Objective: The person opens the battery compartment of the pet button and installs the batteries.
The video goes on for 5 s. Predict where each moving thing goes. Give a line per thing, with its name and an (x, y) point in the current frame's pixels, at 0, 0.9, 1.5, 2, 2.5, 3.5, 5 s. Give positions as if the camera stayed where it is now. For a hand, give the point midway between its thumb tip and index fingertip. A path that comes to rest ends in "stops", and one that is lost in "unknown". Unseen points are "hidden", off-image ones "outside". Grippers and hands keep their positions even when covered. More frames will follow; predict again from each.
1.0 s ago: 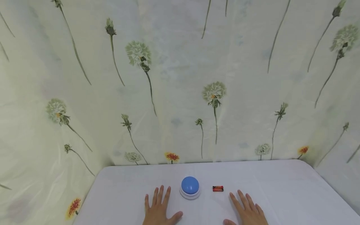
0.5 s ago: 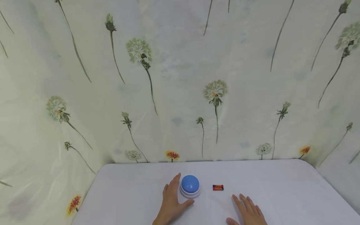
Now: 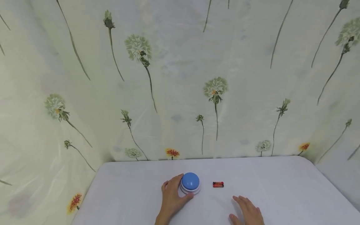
right hand: (235, 202) (207, 184) (201, 183) (200, 182) (203, 180) stops

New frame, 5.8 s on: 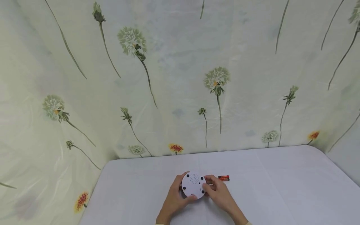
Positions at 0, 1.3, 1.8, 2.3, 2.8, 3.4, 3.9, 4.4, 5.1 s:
left hand: (199, 179) (202, 184) stops
right hand: (208, 178) (209, 180) (207, 182) (203, 189) (203, 189) (204, 189) (205, 189) (206, 188) (203, 188)

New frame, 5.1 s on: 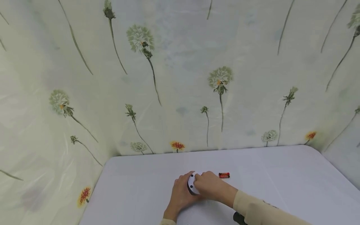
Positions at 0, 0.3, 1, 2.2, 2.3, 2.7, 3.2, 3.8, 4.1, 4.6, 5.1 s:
white battery cover: hidden hidden hidden (196, 186) (196, 186) (196, 185) (196, 185) (200, 186) (201, 188) (204, 190) (210, 193)
right hand: (204, 184) (205, 185) (204, 184) (205, 185) (205, 185) (206, 185) (206, 185) (209, 187) (211, 188) (214, 192) (220, 194)

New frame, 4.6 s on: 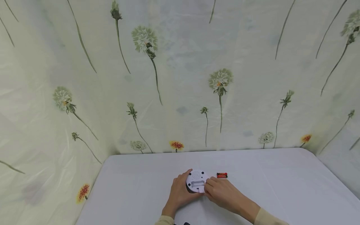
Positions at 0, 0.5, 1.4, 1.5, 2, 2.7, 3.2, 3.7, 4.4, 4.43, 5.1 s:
white battery cover: (203, 188) (208, 191) (214, 203) (214, 205) stops
right hand: (212, 190) (218, 192) (223, 204) (223, 206) (224, 207) (226, 194) (229, 178) stops

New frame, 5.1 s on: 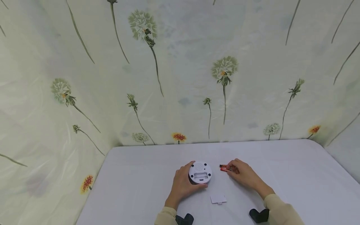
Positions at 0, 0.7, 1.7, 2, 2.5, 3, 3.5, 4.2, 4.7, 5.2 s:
red and black battery: (226, 170) (225, 171) (223, 173) (222, 171) (218, 172) (215, 171) (212, 172) (209, 173) (207, 175) (206, 175)
right hand: (232, 168) (232, 169) (231, 171) (229, 170) (226, 170) (223, 170) (220, 170) (216, 170) (214, 171) (213, 172)

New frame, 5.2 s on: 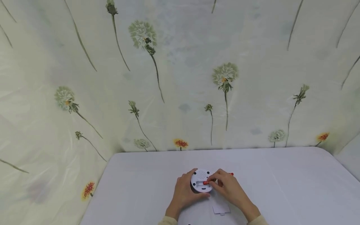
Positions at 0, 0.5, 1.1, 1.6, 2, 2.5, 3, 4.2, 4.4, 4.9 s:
right hand: (214, 180) (213, 181) (210, 181) (212, 181) (211, 181) (211, 181) (211, 181) (231, 168) (231, 171) (231, 173)

